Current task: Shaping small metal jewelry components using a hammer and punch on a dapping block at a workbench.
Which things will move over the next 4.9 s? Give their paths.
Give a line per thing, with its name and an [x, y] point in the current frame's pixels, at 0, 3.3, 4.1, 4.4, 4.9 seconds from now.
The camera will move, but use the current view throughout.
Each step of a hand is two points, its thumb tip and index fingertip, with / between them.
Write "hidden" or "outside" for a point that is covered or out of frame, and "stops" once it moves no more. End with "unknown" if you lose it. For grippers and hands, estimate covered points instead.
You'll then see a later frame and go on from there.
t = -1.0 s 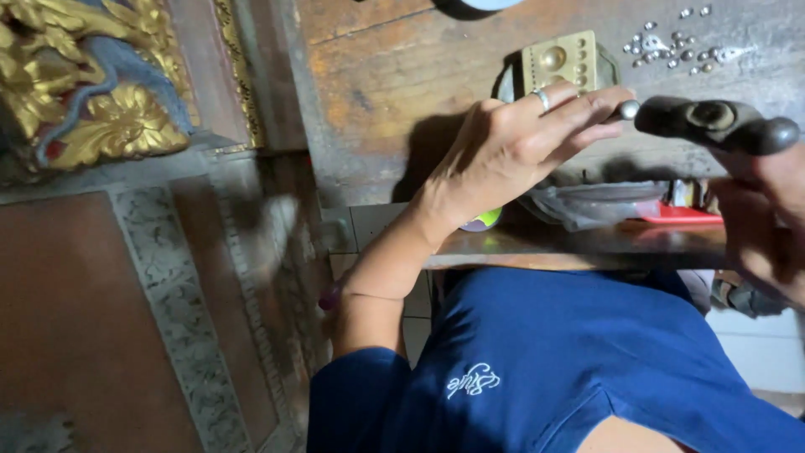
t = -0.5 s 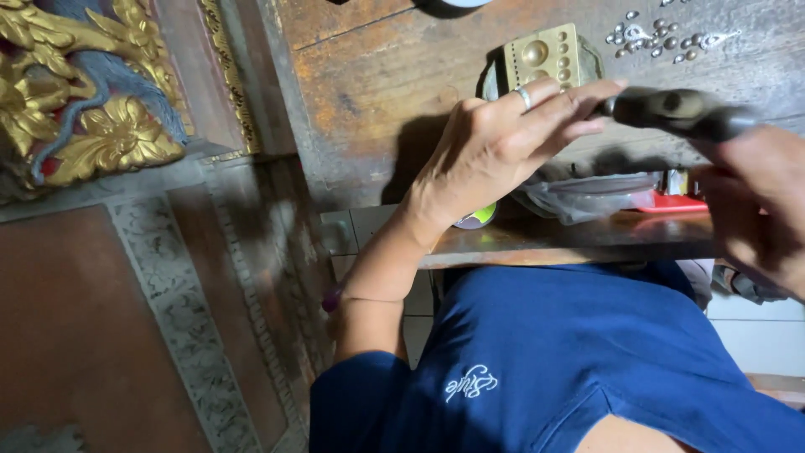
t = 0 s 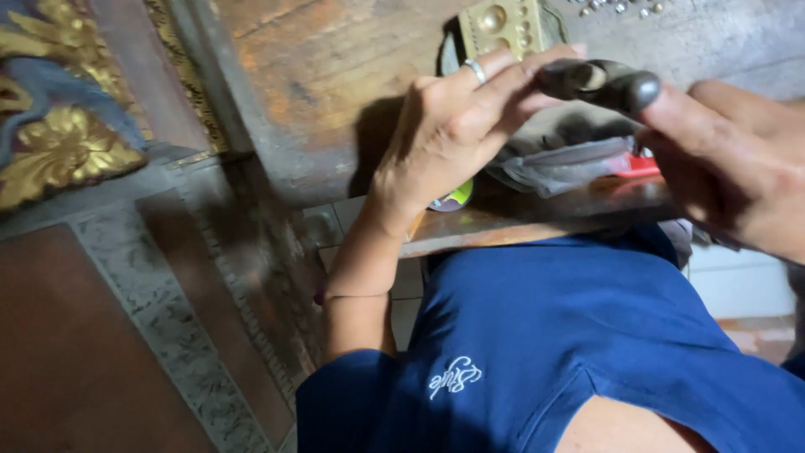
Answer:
ball-peen hammer: [604, 88] [605, 96] outside outside outside
small metal disc: hidden hidden [544, 75] [558, 45] outside
left hand: [558, 103]/[569, 43] [554, 105]/[556, 66] [515, 102]/[534, 85] [596, 20]/[587, 23] outside
right hand: [669, 150]/[666, 97] [666, 169]/[647, 110] outside outside outside/[775, 108]

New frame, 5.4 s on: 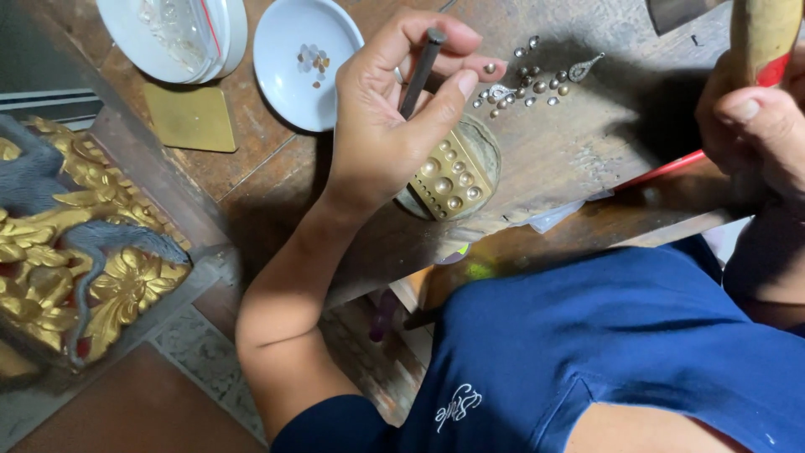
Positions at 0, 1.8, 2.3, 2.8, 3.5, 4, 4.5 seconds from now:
ball-peen hammer: [761, 50] [766, 155] [767, 153] [766, 158] [757, 160] [752, 159] [739, 146]
steel dapping punch: [421, 72] hidden [259, 115] [301, 124] [325, 146] [301, 132] [356, 175]
right hand: [726, 86]/[722, 148] outside/[804, 114] outside/[800, 112] outside/[801, 132] outside/[786, 124] outside/[784, 121] [783, 31]/[751, 86]

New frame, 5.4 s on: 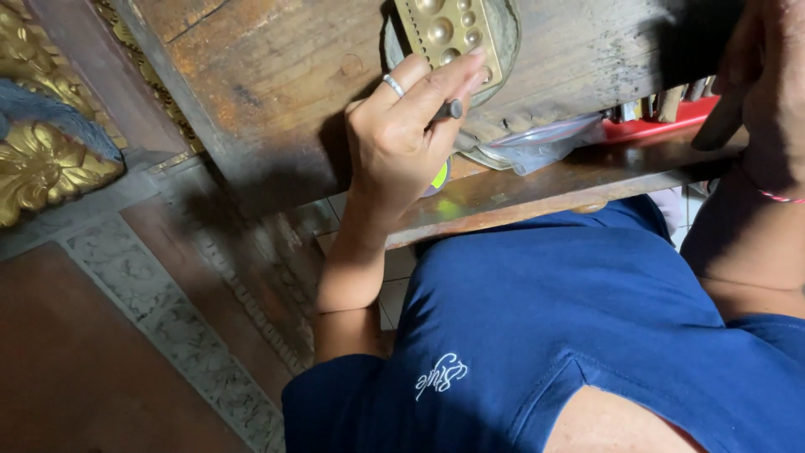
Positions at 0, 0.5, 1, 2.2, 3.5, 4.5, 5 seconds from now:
ball-peen hammer: [727, 116] [732, 113] [765, 74] [606, 59] hidden [545, 67] [644, 65]
steel dapping punch: [450, 109] [448, 73] [457, 77] [503, 77] [481, 75] [488, 79] [491, 80]
left hand: [452, 74]/[478, 54] [436, 87]/[471, 63] [479, 91]/[460, 74] [515, 89]/[487, 68] [492, 89]/[483, 59] [502, 106]/[499, 73] [499, 99]/[483, 76]
right hand: outside/[739, 81] outside/[750, 64] [710, 47]/[698, 87] [620, 76]/[571, 49] unknown

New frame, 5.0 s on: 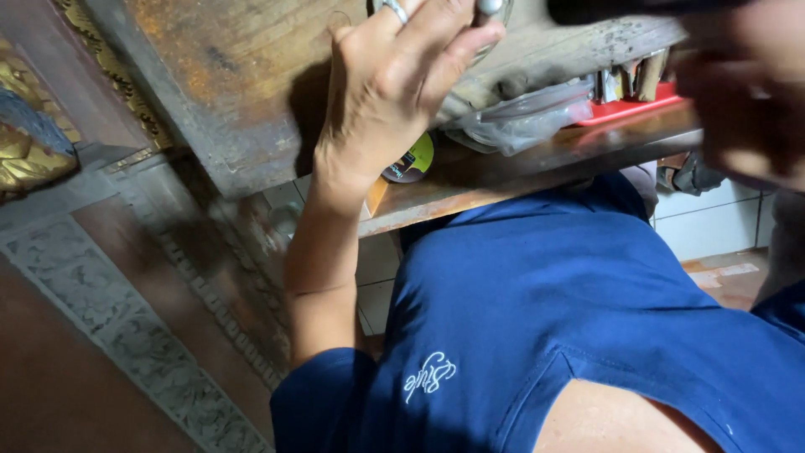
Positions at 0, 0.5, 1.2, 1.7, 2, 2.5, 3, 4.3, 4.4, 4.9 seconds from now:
ball-peen hammer: [635, 8] [553, 24] [625, 25] [594, 17] outside outside outside outside outside [577, 3]
steel dapping punch: [487, 9] [493, 15] [503, 24] [487, 17] hidden hidden hidden hidden outside outside
left hand: [495, 31]/[479, 4] [492, 38]/[476, 3] [499, 42]/[484, 12] [486, 39]/[492, 0] [500, 31]/outside [496, 25]/outside [502, 22]/outside [502, 29]/outside [500, 29]/outside [482, 33]/outside
right hand: [695, 78]/[668, 63] [626, 67]/[620, 10] [669, 55]/[632, 26] [623, 73]/[619, 40] [647, 51]/outside [624, 47]/outside [626, 47]/outside [629, 23]/outside [638, 31]/outside [648, 40]/outside

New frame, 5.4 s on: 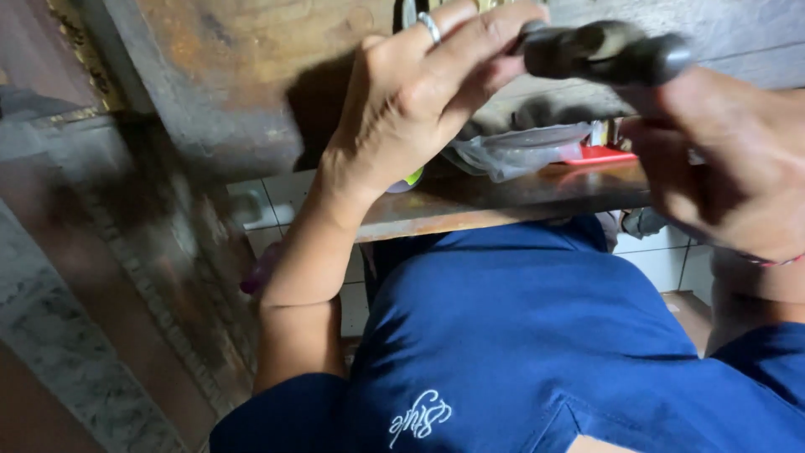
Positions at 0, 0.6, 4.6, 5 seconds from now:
ball-peen hammer: [610, 55] [694, 42] [609, 81] [624, 86]
steel dapping punch: [526, 35] [525, 40] [522, 72] [526, 71]
left hand: [521, 62]/[537, 12] [524, 59]/[515, 24] [521, 86]/[517, 49] [518, 84]/[513, 50]
right hand: [657, 105]/[640, 61] [704, 110]/[729, 125] [652, 124]/[644, 74] [654, 129]/[628, 102]

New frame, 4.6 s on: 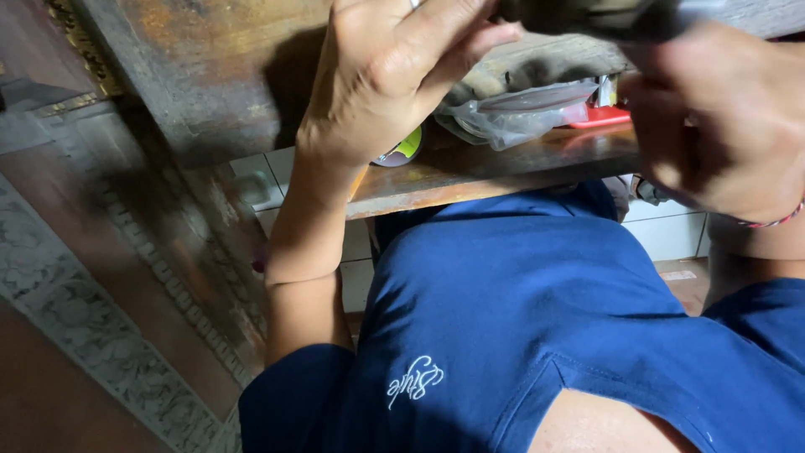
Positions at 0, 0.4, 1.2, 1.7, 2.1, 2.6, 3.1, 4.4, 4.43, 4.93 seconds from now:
ball-peen hammer: [610, 18] [630, 23] [683, 39] [623, 18] [609, 19] [639, 24] [679, 20] [621, 1] [626, 2] [717, 43]
steel dapping punch: [506, 10] [511, 10] [525, 7] [515, 4] [502, 4] [507, 7] outside outside outside [526, 9]
left hand: [506, 28]/outside [503, 27]/outside [512, 20]/outside [520, 16]/outside [500, 23]/outside [503, 27]/outside [524, 15]/outside [510, 8]/outside [509, 1]/outside [524, 28]/outside
right hand: [661, 66]/[650, 4] [664, 72]/[633, 43] [682, 89]/[659, 75] [663, 70]/[690, 1] [653, 74]/[624, 47] [653, 82]/[653, 32] [670, 85]/[637, 73] [663, 58]/outside [670, 55]/outside [678, 103]/[665, 125]

